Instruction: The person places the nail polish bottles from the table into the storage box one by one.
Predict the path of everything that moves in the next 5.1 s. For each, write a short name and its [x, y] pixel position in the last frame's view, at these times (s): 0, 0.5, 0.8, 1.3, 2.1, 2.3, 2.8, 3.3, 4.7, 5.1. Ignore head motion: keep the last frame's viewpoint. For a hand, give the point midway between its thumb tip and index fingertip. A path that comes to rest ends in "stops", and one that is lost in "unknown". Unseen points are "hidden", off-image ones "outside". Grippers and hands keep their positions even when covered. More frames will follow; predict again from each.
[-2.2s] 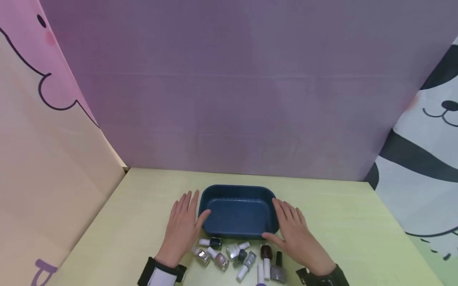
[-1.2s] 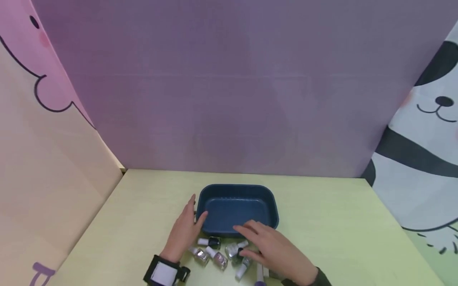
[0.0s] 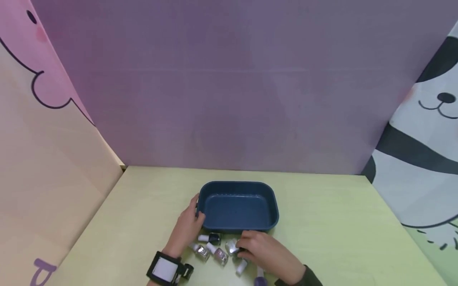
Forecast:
dark green nail polish bottle with black cap: [238, 255] [240, 254] [241, 254] [244, 252] [249, 241] [250, 239] [252, 236] [254, 234] [262, 225] [265, 224]
right hand: [239, 254] [241, 253] [242, 253] [244, 251] [251, 240] [252, 238] [254, 235] [256, 232] [264, 224] [266, 222]

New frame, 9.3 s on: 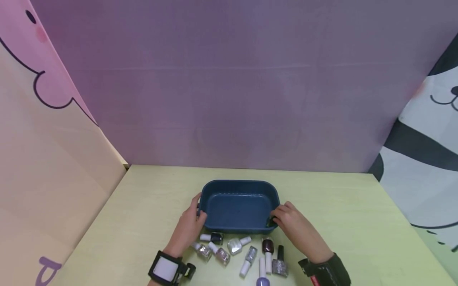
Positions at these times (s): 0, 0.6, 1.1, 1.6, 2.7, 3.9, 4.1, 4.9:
right hand: [273, 218] [272, 218] [270, 217] [266, 221] [260, 235] [252, 244] [251, 245] [248, 253]

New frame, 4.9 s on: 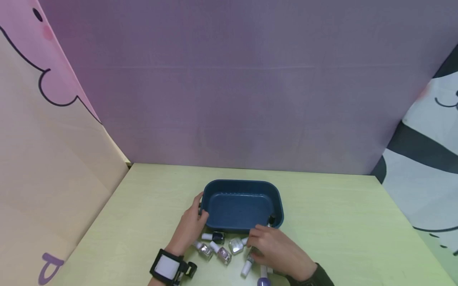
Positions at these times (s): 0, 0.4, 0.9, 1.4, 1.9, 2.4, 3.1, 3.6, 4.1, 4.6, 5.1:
silver glitter nail polish bottle with white cap: [249, 263] [249, 263] [249, 264] [249, 267] [248, 266] [248, 261] [249, 256] [250, 257] stops
right hand: [249, 253] [249, 258] [250, 262] [249, 269] [247, 271] [248, 263] [249, 259] [249, 260] [250, 256] stops

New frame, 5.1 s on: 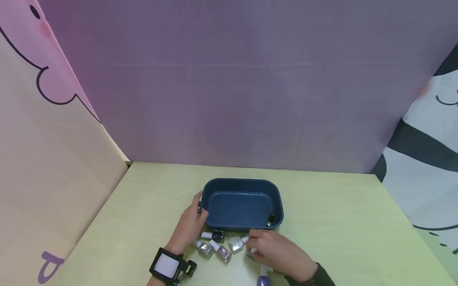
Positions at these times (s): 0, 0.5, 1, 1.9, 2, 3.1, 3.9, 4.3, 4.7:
silver glitter nail polish bottle with white cap: [251, 252] [251, 251] [251, 249] [251, 244] [251, 243] [252, 239] [252, 236] stops
right hand: [252, 253] [251, 251] [250, 250] [251, 246] [251, 245] [253, 242] [254, 239] [255, 237] [256, 235]

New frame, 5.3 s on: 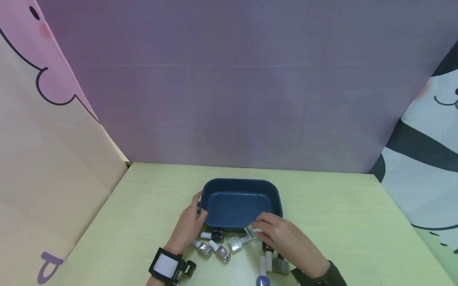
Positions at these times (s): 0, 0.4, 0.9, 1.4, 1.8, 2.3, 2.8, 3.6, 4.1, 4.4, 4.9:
silver glitter nail polish bottle with white cap: [253, 231] [254, 229] [255, 227] [255, 226] [257, 225] [258, 223] [260, 221] stops
right hand: [256, 233] [256, 232] [257, 230] [257, 228] [258, 226] [259, 225] [262, 224] stops

